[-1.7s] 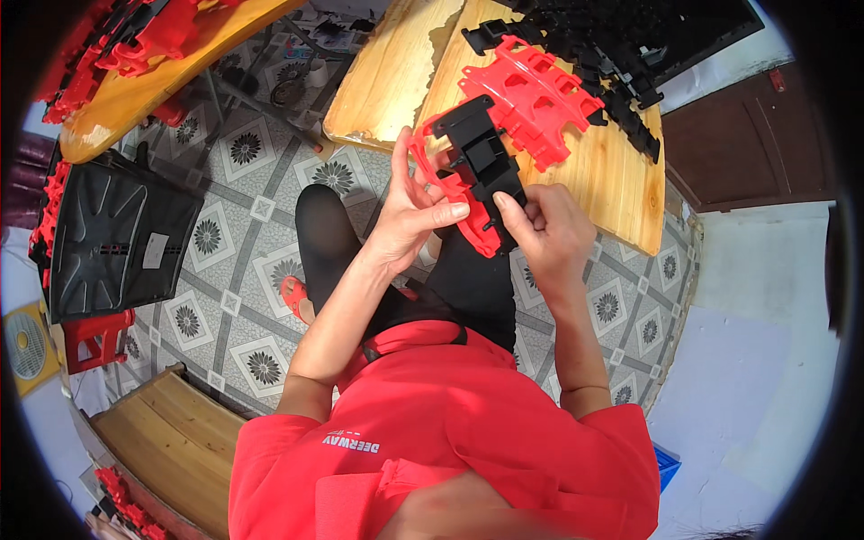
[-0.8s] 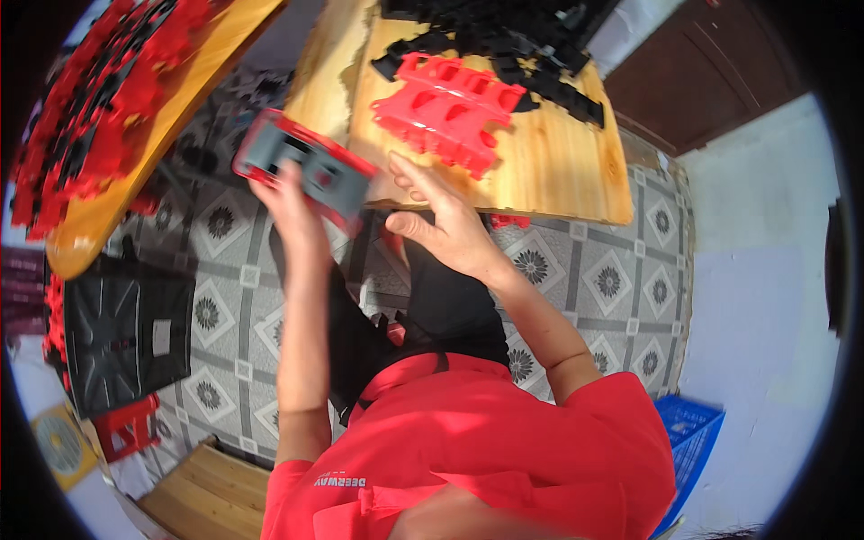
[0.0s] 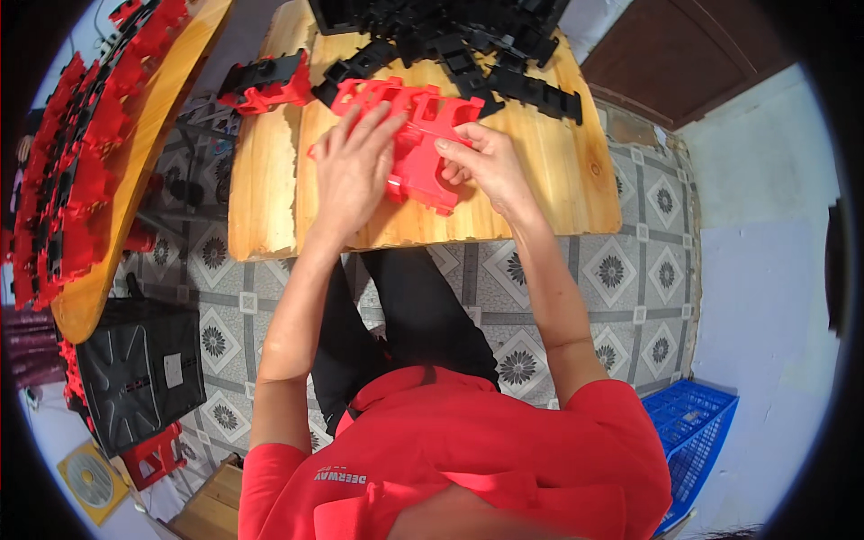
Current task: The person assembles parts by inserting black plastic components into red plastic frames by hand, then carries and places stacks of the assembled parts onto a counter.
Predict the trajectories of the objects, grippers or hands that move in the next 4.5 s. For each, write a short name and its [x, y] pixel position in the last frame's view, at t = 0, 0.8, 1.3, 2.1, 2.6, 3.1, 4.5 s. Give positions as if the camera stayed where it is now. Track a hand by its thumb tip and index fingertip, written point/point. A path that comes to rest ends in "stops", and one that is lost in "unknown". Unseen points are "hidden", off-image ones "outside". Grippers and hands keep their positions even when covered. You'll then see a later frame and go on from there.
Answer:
red plastic frame: [398, 165] [425, 228] [361, 262] [324, 273] [317, 284] [293, 264] [262, 144]
black plastic insert: [537, 93] [531, 104] [390, 252] [334, 270] [337, 258] [299, 254] [262, 124]
red plastic frame: [405, 121] [405, 121] [405, 121] [405, 121] [405, 121] [405, 121] [438, 190]
left hand: [397, 147]/[403, 118] [348, 194]/[388, 169] [321, 209]/[362, 186] [294, 229]/[318, 200] [299, 237]/[306, 204] [275, 240]/[260, 218] [392, 208]/[364, 162]
right hand: [446, 144]/[447, 145] [536, 109]/[537, 98] [426, 287]/[403, 261] [370, 301]/[345, 282] [365, 296]/[347, 264] [320, 262]/[317, 217] [475, 88]/[473, 74]

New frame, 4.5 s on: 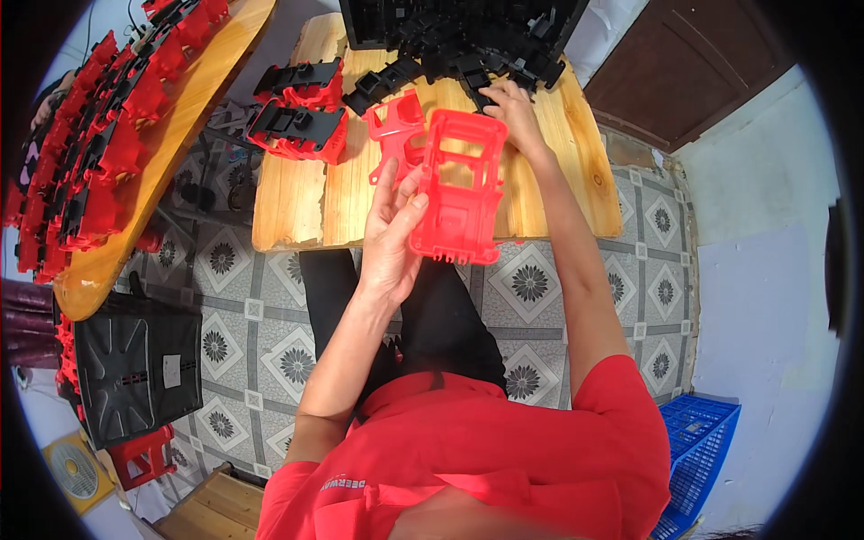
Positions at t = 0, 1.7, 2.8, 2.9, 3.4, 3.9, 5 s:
red plastic frame: [459, 186] [275, 195] [287, 178] stops
black plastic insert: [478, 84] [270, 178] [285, 162] stops
red plastic frame: [397, 132] [397, 132] [400, 222] [395, 226] [409, 232] [397, 255] [280, 235]
black plastic insert: hidden hidden [501, 79] [475, 119] [477, 156] [412, 225] [281, 225]
left hand: [423, 193]/[393, 157] [272, 185]/[241, 199] [381, 233]/[357, 201] [382, 243]/[347, 206] [380, 233]/[358, 204] [386, 241]/[348, 205] [261, 232]/[248, 229]
right hand: [489, 102]/[487, 89] [392, 171]/[432, 135] [512, 84]/[512, 73] [504, 129]/[504, 114] [504, 170]/[495, 154] [443, 264]/[430, 241] [309, 80]/[315, 57]

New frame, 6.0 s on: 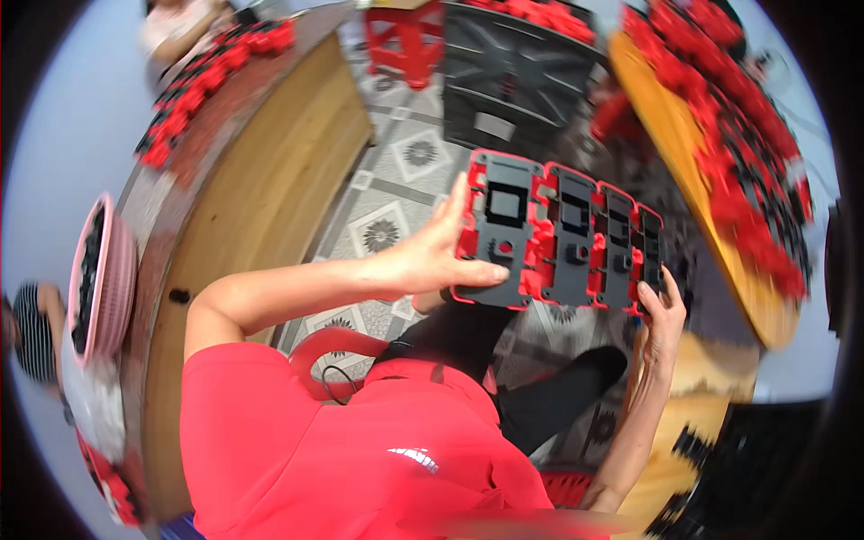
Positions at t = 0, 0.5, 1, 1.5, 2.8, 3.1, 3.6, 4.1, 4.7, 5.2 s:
red plastic frame: [648, 263] [286, 69] [263, 62] hidden hidden hidden hidden hidden hidden hidden
black plastic insert: [649, 256] [264, 53] [248, 51] hidden hidden hidden hidden hidden hidden hidden
red plastic frame: [614, 251] [243, 95] [226, 88] hidden hidden hidden hidden hidden hidden hidden
black plastic insert: [616, 247] [228, 80] [213, 77] hidden hidden hidden hidden hidden hidden hidden
red plastic frame: [568, 240] [219, 131] [209, 118] hidden hidden hidden hidden hidden hidden hidden
black plastic insert: [572, 238] [202, 115] [195, 106] hidden hidden hidden hidden hidden hidden hidden
red plastic frame: [499, 232] [180, 172] [181, 154] hidden hidden hidden hidden hidden hidden hidden
black plastic insert: [502, 229] [169, 161] [167, 145] hidden hidden hidden hidden hidden hidden hidden
stack of red plastic frames: hidden hidden hidden hidden [586, 528] [586, 528] [586, 504] [543, 521] [540, 515] outside
left hand: [507, 280]/[466, 180] [175, 165]/[165, 151] [170, 143]/[157, 163] [216, 131]/[175, 140] [511, 470]/[524, 474] [536, 483]/[546, 464] [523, 482]/[526, 460] [498, 463]/[485, 449] [511, 458]/[503, 446] [505, 527]/[514, 508]
right hand: [643, 285]/[659, 266] [270, 62]/[290, 49] [244, 63]/[273, 38] [378, 172]/[381, 157] [481, 536]/[483, 535] [546, 511]/[549, 514] [585, 493]/[594, 495] [534, 533]/outside [528, 526]/[543, 537] outside

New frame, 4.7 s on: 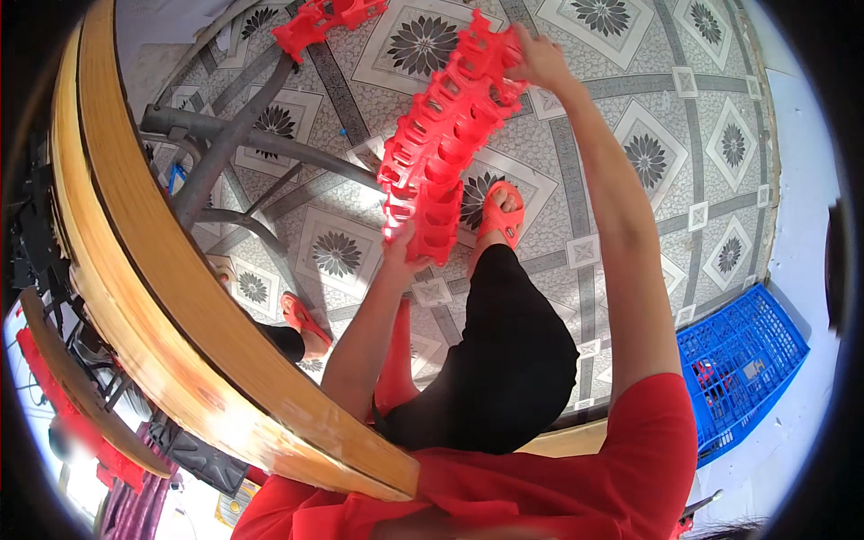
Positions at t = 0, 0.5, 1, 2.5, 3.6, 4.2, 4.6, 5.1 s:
stack of red plastic frames: [443, 135] [622, 146] outside [106, 406] [121, 463] stops
red plastic frame: hidden hidden hidden [129, 508] [152, 497] [157, 482] [168, 489] [175, 490]
black plastic insert: hidden hidden hidden hidden hidden [150, 521] [165, 518] [169, 518]
left hand: [410, 221]/[412, 224] [505, 195]/[468, 179] outside [216, 461]/[99, 442] [159, 472]/[139, 419] [153, 456]/[139, 406] [163, 468]/[143, 419] [169, 469]/[146, 421]
right hand: [506, 74]/[512, 25] [717, 132]/[743, 105] unknown

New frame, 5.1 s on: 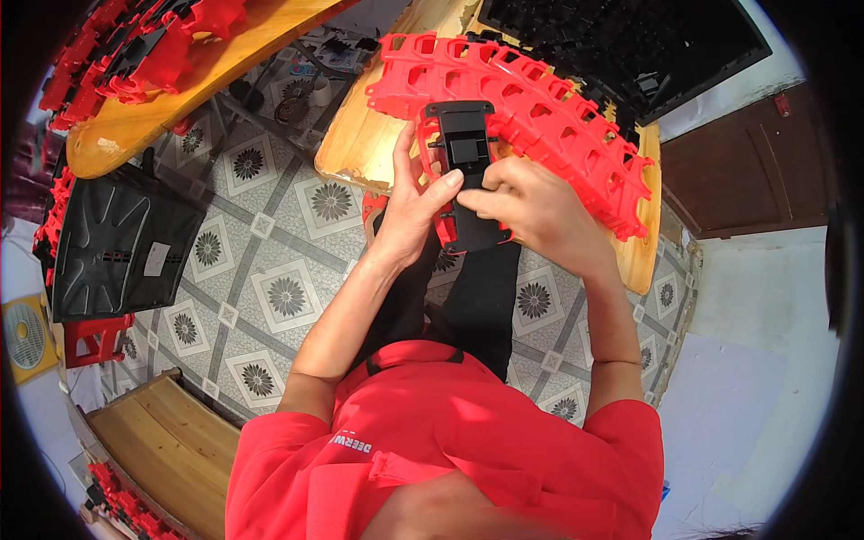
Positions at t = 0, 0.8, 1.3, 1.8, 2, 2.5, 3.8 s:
stack of red plastic frames: [529, 111] [529, 111] [529, 111] [529, 111] [533, 114] [545, 111] [553, 135]
red plastic frame: [437, 182] [419, 188] [422, 198] [327, 149] [379, 94] [461, 17] [445, 18]
black plastic insert: [468, 173] [448, 179] [442, 182] [329, 147] [378, 95] outside outside
left hand: [459, 173]/[416, 122] [425, 164]/[389, 123] [439, 178]/[390, 127] [313, 141]/[299, 126] [362, 81]/[350, 62] outside [403, 122]/[372, 71]
right hand: [498, 214]/[473, 180] [464, 211]/[459, 180] [462, 205]/[484, 136] [398, 117]/[395, 63] [412, 121]/[395, 93] [410, 125]/[391, 106] [462, 139]/[434, 101]

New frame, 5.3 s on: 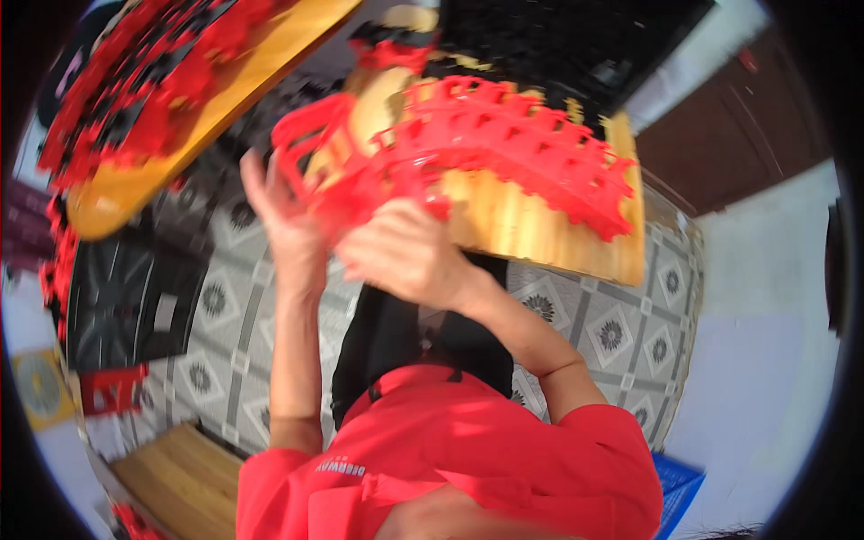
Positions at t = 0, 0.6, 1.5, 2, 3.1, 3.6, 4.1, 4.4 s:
red plastic frame: [337, 169] [347, 216] [361, 245] [388, 227] [338, 249] [311, 180] [389, 93] [379, 89]
black plastic insert: hidden [507, 74] [554, 145] [555, 133] [355, 225] [310, 168] [383, 72] [378, 69]
red plastic frame: [412, 173] [412, 173] [412, 173] [412, 173] [412, 173] [412, 173] [412, 173] [433, 174]
left hand: [337, 191]/[274, 148] [302, 235]/[318, 189] [312, 231]/[342, 206] [355, 229]/[340, 194] [353, 242]/[303, 200] [291, 162]/[286, 151] [373, 59]/[335, 86] [442, 174]/[377, 142]
right hand: [355, 274]/[353, 240] [508, 81]/[519, 60] [575, 110]/[567, 97] [566, 123]/[557, 112] [387, 249]/[405, 223] [393, 181]/[396, 139] [442, 200]/[456, 158] [450, 217]/[459, 191]

